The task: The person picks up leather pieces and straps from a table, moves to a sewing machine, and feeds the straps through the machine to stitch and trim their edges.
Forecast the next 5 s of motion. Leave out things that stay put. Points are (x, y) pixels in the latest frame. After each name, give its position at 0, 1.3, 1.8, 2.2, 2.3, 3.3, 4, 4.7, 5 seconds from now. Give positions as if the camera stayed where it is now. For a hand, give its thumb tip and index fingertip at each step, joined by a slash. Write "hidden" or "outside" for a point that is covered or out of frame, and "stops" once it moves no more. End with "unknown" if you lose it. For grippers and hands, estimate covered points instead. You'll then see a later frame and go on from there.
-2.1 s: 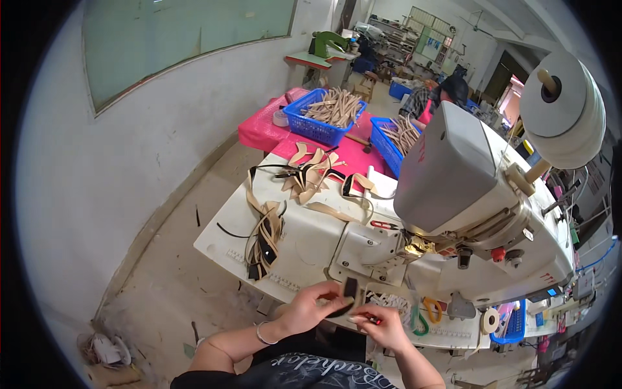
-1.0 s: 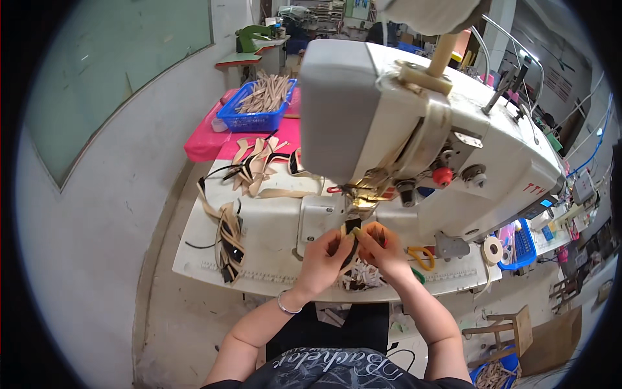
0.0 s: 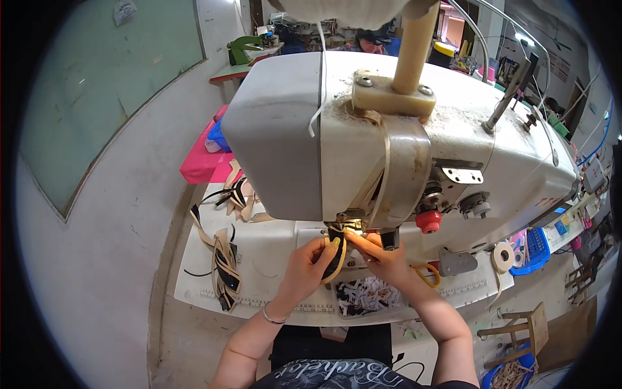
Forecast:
black and beige curved leather piece: (336, 258) (319, 263) (319, 263) (319, 263) (319, 263) (322, 261) (328, 265) (344, 254) (347, 243)
red thread snips: hidden (386, 287) (352, 302) (372, 270) (376, 268) (373, 251) (384, 253) (382, 262) (383, 263)
thin black and beige strap: hidden hidden (216, 255) (342, 333) (345, 333) (364, 290) (400, 320) (373, 316) (373, 319)
left hand: (331, 246)/(333, 253) (235, 262)/(228, 254) (220, 259)/(221, 258) (349, 312)/(357, 302) (352, 313)/(358, 301) (326, 261)/(326, 253) (323, 254)/(333, 256) (335, 255)/(339, 258) (340, 257)/(347, 254)
right hand: (364, 247)/(353, 234) (378, 277)/(362, 270) (336, 299)/(317, 287) (367, 275)/(358, 283) (373, 271)/(363, 280) (349, 255)/(346, 259) (384, 248)/(385, 272) (388, 248)/(379, 271) (389, 253)/(382, 274)

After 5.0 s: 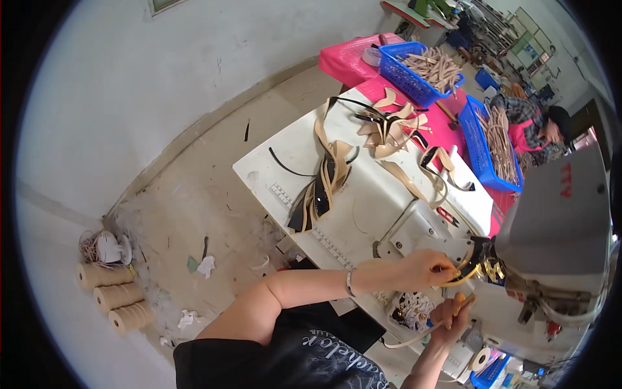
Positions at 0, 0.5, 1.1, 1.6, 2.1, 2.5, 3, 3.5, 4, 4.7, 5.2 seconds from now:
black and beige curved leather piece: (465, 271) (467, 271) (463, 270) (398, 258) (396, 258) (441, 272) (441, 272) (441, 272) (441, 272) (455, 273) (446, 271)
red thread snips: (464, 305) (470, 304) hidden hidden hidden hidden hidden hidden hidden (477, 308) (467, 291)
thin black and beige strap: (415, 338) (410, 334) (409, 334) (402, 331) (395, 328) (388, 326) (387, 328) (390, 336) (397, 334) (455, 326) (455, 280)
beige leather piece with thin black strap: (386, 123) (386, 123) (386, 123) (386, 123) (386, 123) (386, 123) (395, 124) (395, 123) (392, 122) (403, 132) (403, 132)
left hand: (451, 277)/(449, 275) (452, 279)/(451, 279) (442, 284)/(449, 277) (443, 287)/(450, 279) (431, 280)/(440, 269) (376, 207)/(385, 193) (367, 110)/(376, 107) (372, 104)/(378, 108) (378, 113)/(379, 112) (450, 270)/(440, 275) (445, 269)/(436, 273)
right hand: (474, 303)/(454, 312) (478, 304)/(462, 312) (455, 325)/(437, 330) (453, 313)/(436, 321) (451, 310)/(434, 319) (452, 320)/(435, 327) (452, 328)/(436, 335) (454, 333)/(439, 341) (457, 336)/(443, 343) (466, 301)/(460, 297) (454, 284)/(450, 286)

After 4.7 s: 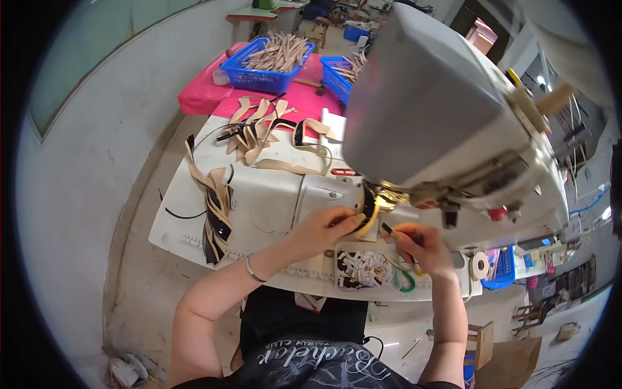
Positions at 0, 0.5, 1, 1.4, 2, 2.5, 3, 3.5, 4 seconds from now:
black and beige curved leather piece: (365, 220) (359, 223) (359, 220) (362, 213) (364, 210) (365, 210) (363, 220) (361, 236) (353, 231)
red thread snips: (414, 236) (396, 227) (393, 221) hidden hidden hidden hidden hidden hidden
thin black and beige strap: (402, 265) (375, 225) (377, 225) (381, 216) (391, 211) (399, 209) hidden hidden hidden
left hand: (356, 222)/(354, 230) (352, 223)/(351, 230) (352, 223)/(346, 230) (355, 215)/(349, 222) (357, 209)/(358, 224) (357, 205)/(354, 223) (357, 224)/(357, 235) (362, 226)/(363, 231) (339, 267)/(343, 241)
right hand: (396, 237)/(389, 237) (376, 229)/(374, 232) (379, 230)/(377, 227) (403, 218)/(410, 222) (410, 206)/(415, 200) (415, 205)/(417, 202) (408, 205)/(413, 211) (411, 215)/(410, 217) (372, 268)/(372, 263)

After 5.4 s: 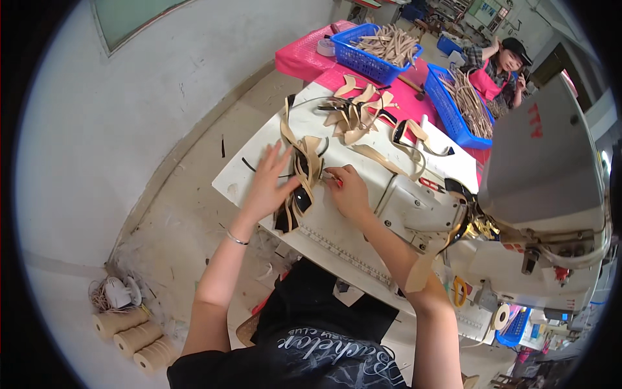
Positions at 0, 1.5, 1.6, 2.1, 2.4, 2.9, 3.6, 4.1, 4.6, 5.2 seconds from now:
black and beige curved leather piece: (453, 233) (453, 233) (453, 233) (453, 233) (453, 233) (453, 233) (437, 243) (439, 249) (439, 248) (443, 242)
red thread snips: (334, 180) (442, 302) (444, 297) (445, 290) (444, 292) (446, 307) (455, 284) (454, 276) (451, 280) (448, 276)
small black loop: hidden hidden hidden (428, 279) (431, 284) (431, 292) (437, 267) (431, 263) (427, 265) (432, 256)
left hand: (295, 184)/(287, 152) (409, 274)/(409, 267) (413, 275)/(412, 270) (424, 277)/(425, 274) (426, 281)/(424, 279) (428, 293)/(433, 287) (417, 253)/(422, 238) (417, 267)/(426, 253) (421, 261)/(423, 258) (428, 253)/(423, 255)
right hand: (326, 184)/(326, 176) (432, 291)/(430, 288) (436, 287)/(439, 278) (437, 282)/(442, 272) (433, 285)/(440, 274) (434, 295)/(432, 288) (441, 274)/(438, 269) (436, 266)/(432, 258) (434, 269)/(427, 265) (434, 264)/(428, 268)

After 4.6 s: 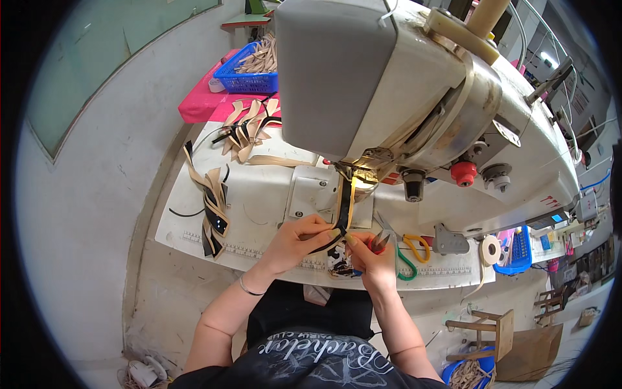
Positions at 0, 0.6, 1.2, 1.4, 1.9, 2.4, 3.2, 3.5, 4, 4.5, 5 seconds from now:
black and beige curved leather piece: (343, 216) (342, 208) (336, 195) (335, 195) (340, 193) (337, 197) (337, 193) (342, 190) (341, 187) (336, 194) (341, 192)
red thread snips: (380, 241) (374, 239) (384, 211) hidden hidden hidden (368, 215) (365, 214) (362, 215) (359, 215) (365, 217)
left hand: (331, 235)/(336, 231) (332, 225)/(333, 228) (333, 193)/(333, 201) (333, 194)/(329, 205) (338, 193)/(337, 205) (337, 194)/(341, 206) (334, 205)/(331, 185) (334, 204)/(331, 192) (327, 220)/(334, 190) (319, 198)/(316, 190) (332, 195)/(327, 197)
right hand: (353, 237)/(346, 237) (349, 234)/(348, 239) (384, 200)/(380, 209) (403, 179)/(396, 189) (401, 181)/(397, 189) (393, 185)/(389, 196) (346, 208)/(339, 202) (341, 208)/(337, 206) (344, 200)/(334, 210) (340, 202)/(336, 214) (344, 205)/(338, 212)

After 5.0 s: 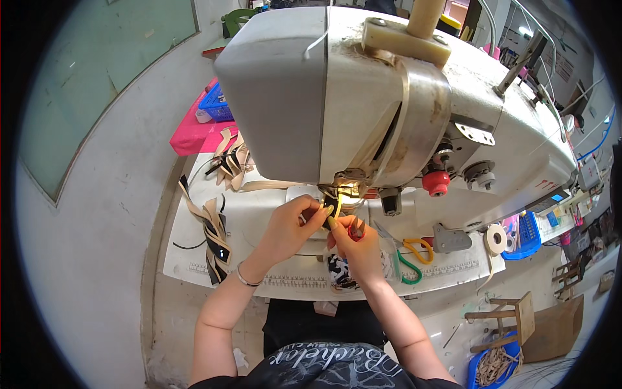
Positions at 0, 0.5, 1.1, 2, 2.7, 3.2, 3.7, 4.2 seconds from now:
black and beige curved leather piece: (331, 209) (329, 203) (325, 195) (312, 193) (307, 193) (308, 201) (309, 204) (326, 223)
red thread snips: (358, 230) (363, 223) (372, 230) hidden hidden hidden hidden hidden
thin black and beige strap: hidden hidden hidden hidden (270, 272) (273, 276) (275, 275) (353, 318)
left hand: (322, 213)/(319, 216) (321, 212)/(319, 211) (321, 195)/(322, 192) (317, 196)/(319, 188) (319, 194)/(317, 200) (310, 210)/(317, 200) (309, 205)/(314, 211) (324, 221)/(337, 229)
right hand: (335, 222)/(330, 229) (341, 213)/(333, 224) (354, 218)/(348, 221) (400, 183)/(391, 199) (402, 181)/(391, 197) (395, 186)/(394, 193) (400, 184)/(391, 199) (367, 212)/(360, 223)

